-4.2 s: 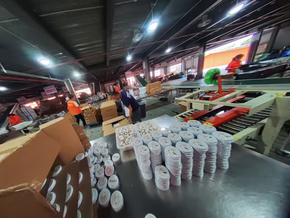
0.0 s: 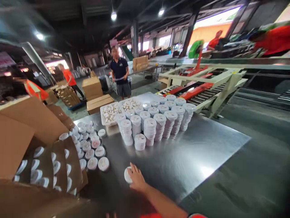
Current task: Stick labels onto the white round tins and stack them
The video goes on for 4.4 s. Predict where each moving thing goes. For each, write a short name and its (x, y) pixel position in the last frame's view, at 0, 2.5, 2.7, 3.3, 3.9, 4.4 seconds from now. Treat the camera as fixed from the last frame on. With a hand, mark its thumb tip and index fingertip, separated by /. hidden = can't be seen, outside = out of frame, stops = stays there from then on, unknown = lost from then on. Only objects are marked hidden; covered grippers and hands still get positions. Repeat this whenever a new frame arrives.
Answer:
white round tin: (129, 175) (141, 139) stops
white round tin: (92, 163) (92, 163) (92, 163) (92, 160) (98, 172) (107, 190)
white round tin: (100, 151) (100, 151) (100, 151) (98, 149) (116, 159) (142, 180)
white round tin: (96, 144) (96, 144) (96, 144) (94, 140) (109, 157) (125, 175)
white round tin: (104, 163) (104, 163) (104, 163) (104, 162) (111, 174) (121, 195)
white round tin: (90, 154) (90, 154) (90, 154) (90, 154) (98, 157) (114, 175)
white round tin with Beauty lettering: (95, 138) (95, 138) (95, 138) (94, 135) (104, 143) (122, 160)
right hand: (134, 193)/(127, 175) (142, 154)/(145, 147) (135, 186)/(132, 178) (94, 151)/(93, 142) (102, 164)/(99, 155) (122, 183)/(118, 174)

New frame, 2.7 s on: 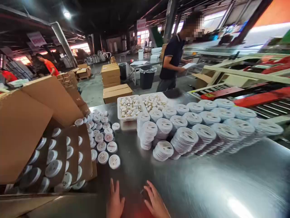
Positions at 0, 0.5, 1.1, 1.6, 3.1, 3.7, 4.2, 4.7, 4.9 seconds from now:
white round tin: (103, 157) (102, 152) (107, 169) (115, 192) (116, 217) outside outside outside outside
white round tin: (112, 147) (110, 143) (128, 159) (156, 194) hidden (168, 206) outside outside outside
white round tin: (108, 137) (107, 133) (121, 156) (138, 183) (144, 191) (144, 191) (144, 191) (143, 191) (149, 194)
white round tin: (114, 162) (115, 158) (121, 174) (130, 203) stops
white round tin: (101, 146) (101, 146) (109, 150) (124, 176) stops
white round tin with Beauty lettering: (108, 131) (107, 127) (118, 139) (137, 165) (140, 169) stops
left hand: (119, 198)/(117, 182) (116, 156)/(106, 151) (123, 174)/(112, 167) (132, 215)/(115, 195) outside/(113, 204) outside/(116, 211) outside outside outside
right hand: (146, 195)/(143, 184) (106, 143)/(106, 133) (112, 158)/(110, 148) (131, 188)/(128, 176) unknown

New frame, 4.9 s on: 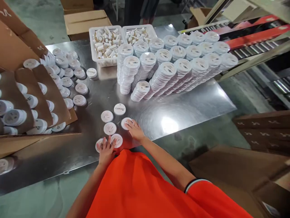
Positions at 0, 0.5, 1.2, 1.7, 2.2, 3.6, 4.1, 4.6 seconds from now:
white round tin: (126, 124) (124, 137) stops
white round tin: (110, 128) (110, 128) (109, 128) (140, 124) (136, 133) stops
left hand: (114, 151)/(116, 140) (109, 151)/(112, 141) (102, 152)/(102, 143) unknown
right hand: (129, 131)/(124, 125) (127, 144)/(120, 136) (108, 134)/(107, 124) (140, 130)/(141, 120) (134, 131)/(134, 125) (135, 133)/(137, 124) (131, 138)/(133, 133) (131, 140)/(132, 135)

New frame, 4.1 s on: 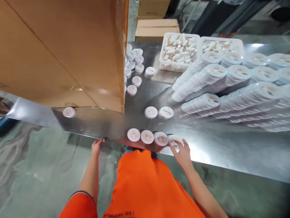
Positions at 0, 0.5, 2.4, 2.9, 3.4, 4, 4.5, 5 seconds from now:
small label strip: hidden (102, 140) hidden hidden hidden (204, 164) (199, 162) hidden

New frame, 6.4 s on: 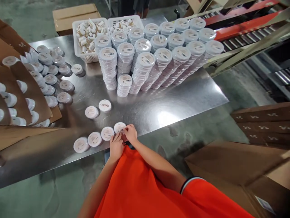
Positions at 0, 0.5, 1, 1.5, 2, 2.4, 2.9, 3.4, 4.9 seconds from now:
small label strip: hidden hidden (118, 139) (108, 145) (107, 149) hidden hidden hidden hidden
left hand: (122, 142)/(124, 142) (122, 142)/(124, 143) (117, 137)/(119, 141) (109, 146)/(108, 148) (106, 144)/(100, 153) (107, 148)/(108, 151) (109, 147)/(111, 147) (108, 147)/(111, 146) (108, 147)/(112, 143)
right hand: (125, 129)/(124, 131) (123, 129)/(125, 127) (121, 134)/(121, 131) (110, 146)/(110, 144) (111, 141)/(111, 143) (114, 132)/(114, 133) stops

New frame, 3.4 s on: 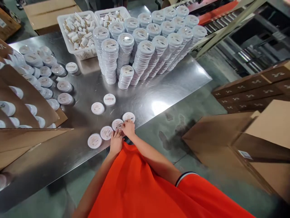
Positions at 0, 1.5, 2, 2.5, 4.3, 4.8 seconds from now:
left hand: (122, 139)/(123, 137) (122, 138)/(124, 135) (123, 129)/(125, 122) (121, 135)/(123, 131) unknown

